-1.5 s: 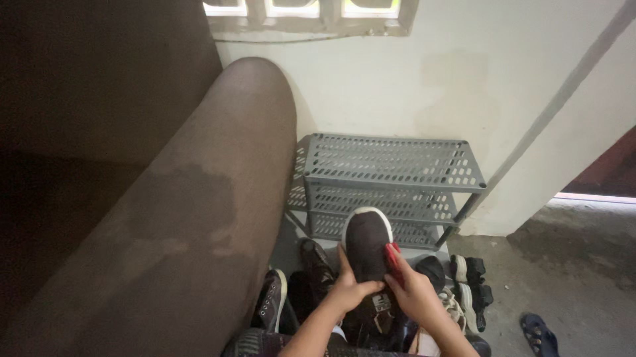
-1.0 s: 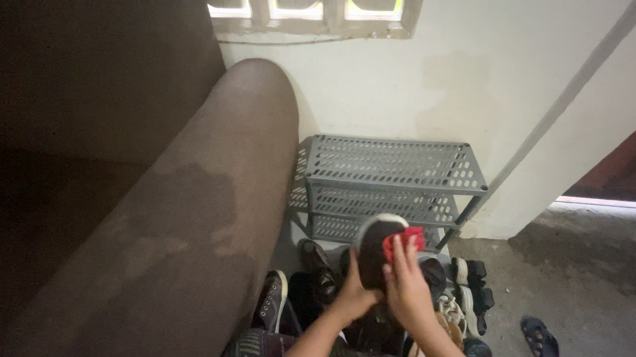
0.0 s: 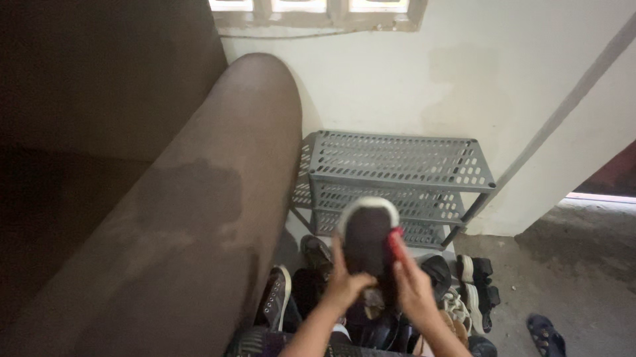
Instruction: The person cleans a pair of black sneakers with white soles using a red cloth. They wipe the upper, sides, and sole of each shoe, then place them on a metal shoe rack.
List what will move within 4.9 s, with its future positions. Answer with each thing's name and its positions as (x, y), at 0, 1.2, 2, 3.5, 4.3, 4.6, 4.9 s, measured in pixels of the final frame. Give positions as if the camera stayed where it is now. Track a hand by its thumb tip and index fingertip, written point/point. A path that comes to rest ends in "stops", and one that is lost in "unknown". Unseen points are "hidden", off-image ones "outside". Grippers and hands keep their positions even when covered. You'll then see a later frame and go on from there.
black sneaker with white sole: (371, 253) (401, 279) (339, 241) (403, 278) (363, 254) (402, 276) (400, 271)
red cloth: (396, 243) (448, 243) (380, 255) (450, 237) (388, 259) (448, 237) (442, 234)
left hand: (369, 281)/(335, 230) (390, 306)/(371, 248) (344, 258)/(305, 220) (389, 298)/(372, 241) (356, 278)/(331, 223) (389, 297)/(369, 243) (385, 297)/(366, 239)
right hand: (397, 262)/(396, 237) (455, 243)/(461, 219) (382, 263)/(377, 242) (458, 238)/(452, 217) (389, 260)/(379, 249) (460, 242)/(456, 219) (444, 245)/(439, 224)

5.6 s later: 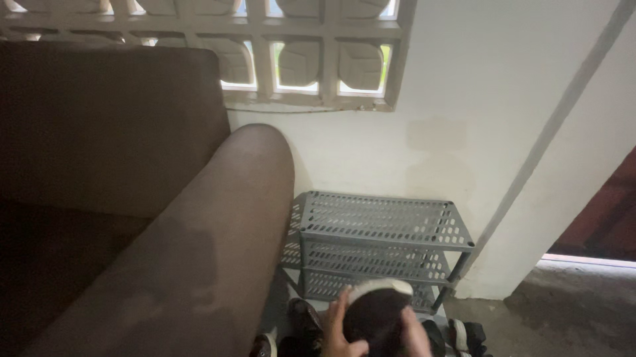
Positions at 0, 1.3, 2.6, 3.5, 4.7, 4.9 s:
black sneaker with white sole: (377, 317) (391, 326) (351, 294) (348, 225) (344, 212) (344, 212)
red cloth: hidden (412, 292) (412, 309) (458, 313) (457, 317) (453, 312)
left hand: (360, 345)/(345, 287) (377, 340)/(358, 294) (346, 314)/(326, 290) (338, 209)/(323, 213) (342, 294)/(330, 271) (318, 322)/(313, 318)
right hand: (400, 300)/(389, 290) (414, 296)/(397, 293) (443, 294)/(430, 287) (497, 303)/(479, 291) (494, 303)/(481, 294) (481, 306)/(468, 294)

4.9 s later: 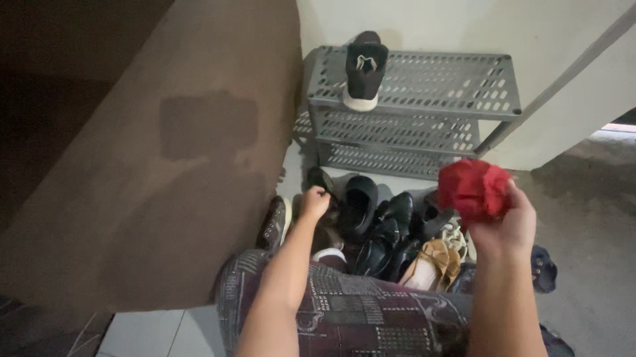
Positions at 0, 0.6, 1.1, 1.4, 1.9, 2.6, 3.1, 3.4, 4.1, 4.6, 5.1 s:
black sneaker with white sole: (329, 260) (329, 260) (329, 260) (329, 260) (329, 260) (328, 234) (375, 153) (394, 165) (395, 160) (383, 165) (346, 152)
red cloth: (474, 189) (474, 187) (492, 197) (480, 193) (446, 182) (456, 189) (425, 215) (438, 214) (413, 213) (396, 216) (420, 219)
black sock with white trim: hidden hidden hidden hidden hidden hidden (426, 143) (453, 163) (449, 166) (436, 174) (437, 192)
left hand: (330, 189)/(326, 186) (368, 245)/(365, 240) (363, 247)/(364, 247) (346, 222)/(339, 219) (323, 227)/(308, 228) (327, 220)/(324, 214) (324, 178)/(329, 169) (346, 192)/(348, 175) (342, 180)/(341, 168) (341, 179)/(336, 171) (315, 169)/(303, 161)
right hand: (511, 185)/(499, 172) (504, 182)/(498, 169) (522, 190)/(519, 177) (504, 186)/(501, 172) (471, 176)/(471, 165) (480, 180)/(480, 162) (442, 182)/(451, 167) (445, 181)/(459, 168) (427, 190)/(432, 181) (422, 188)/(429, 184) (442, 189)/(453, 193)

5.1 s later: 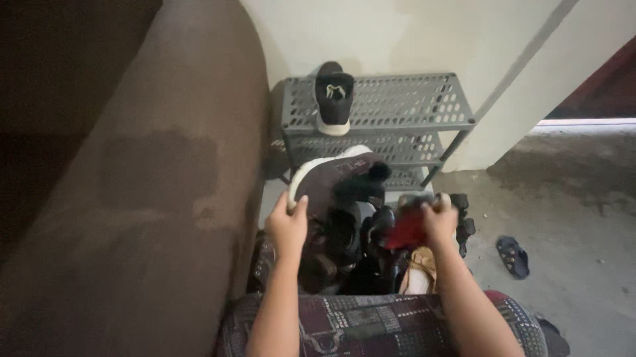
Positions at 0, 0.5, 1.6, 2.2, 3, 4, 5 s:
black sneaker with white sole: (336, 180) (351, 166) (326, 200) (348, 235) (346, 237) (345, 237) (344, 226)
red cloth: (406, 232) (396, 278) (428, 253) (408, 255) (429, 229) (495, 248) (355, 200)
black sock with white trim: (417, 204) (384, 243) (390, 250) stops
gray sock: hidden (372, 153) (401, 219) (412, 221) (425, 272) stops
left hand: (305, 200)/(292, 193) (292, 198)/(295, 188) (297, 201)/(284, 196) (314, 242)/(316, 247) (319, 261)/(317, 261) (403, 251)/(403, 239) (345, 214)/(351, 215)
right hand: (422, 201)/(432, 203) (383, 237)/(384, 236) (425, 215)/(423, 216) (424, 225)/(420, 227) (446, 195)/(442, 193) (526, 237)/(530, 228) (356, 225)/(365, 199)

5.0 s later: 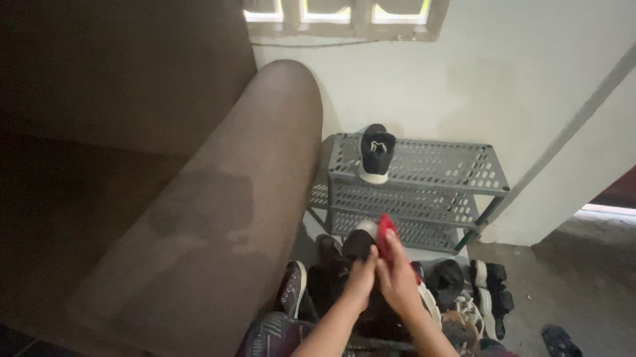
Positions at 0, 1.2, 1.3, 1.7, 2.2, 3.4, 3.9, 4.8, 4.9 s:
black sneaker with white sole: (373, 263) (371, 262) (371, 265) (372, 267) (367, 260) (342, 225) (367, 241) (364, 238) (363, 245)
red cloth: (386, 237) (362, 228) (363, 234) (361, 234) (359, 231) (378, 228) (445, 243) (425, 237) (440, 233)
left hand: (375, 250)/(381, 254) (350, 234)/(351, 233) (351, 237)/(350, 233) (350, 239)/(352, 243) (349, 236)/(348, 236) (338, 216)/(342, 227) (358, 232)/(362, 238) (357, 237)/(357, 227) (365, 248)/(360, 240)
right hand: (384, 261)/(395, 237) (399, 308)/(419, 276) (396, 312)/(415, 281) (408, 304)/(422, 275) (463, 353)/(463, 319) (377, 267)/(371, 246) (461, 247)/(451, 242) (436, 251)/(437, 234) (446, 252)/(449, 234)

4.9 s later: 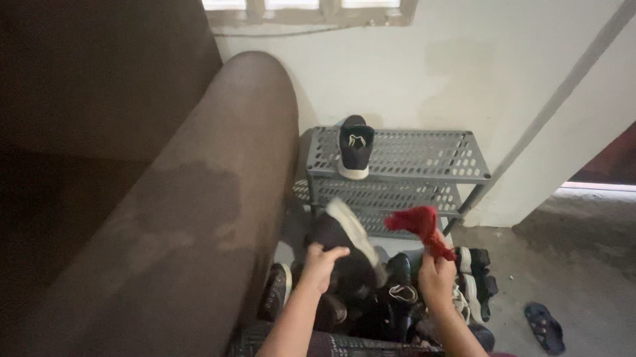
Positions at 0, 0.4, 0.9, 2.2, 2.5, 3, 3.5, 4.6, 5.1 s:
black sneaker with white sole: (345, 245) (359, 257) (396, 232) (378, 238) (386, 230) (368, 257) (385, 249) (401, 252) (398, 256)
red cloth: (421, 227) (384, 251) (443, 243) (409, 253) (418, 252) (409, 250) (418, 227) (391, 247) (438, 223)
left hand: (347, 248)/(342, 240) (367, 276)/(367, 267) (382, 286)/(383, 290) (391, 295)/(389, 262) (361, 249)/(339, 225) (331, 241)/(337, 235) (355, 261)/(354, 240) (357, 264)/(358, 239) (357, 274)/(365, 239)
right hand: (429, 246)/(431, 228) (393, 261)/(388, 242) (431, 241)/(441, 227) (405, 262)/(406, 249) (413, 260)/(413, 246) (408, 272)/(402, 258) (433, 251)/(421, 232) (378, 281)/(364, 253) (435, 233)/(439, 214)

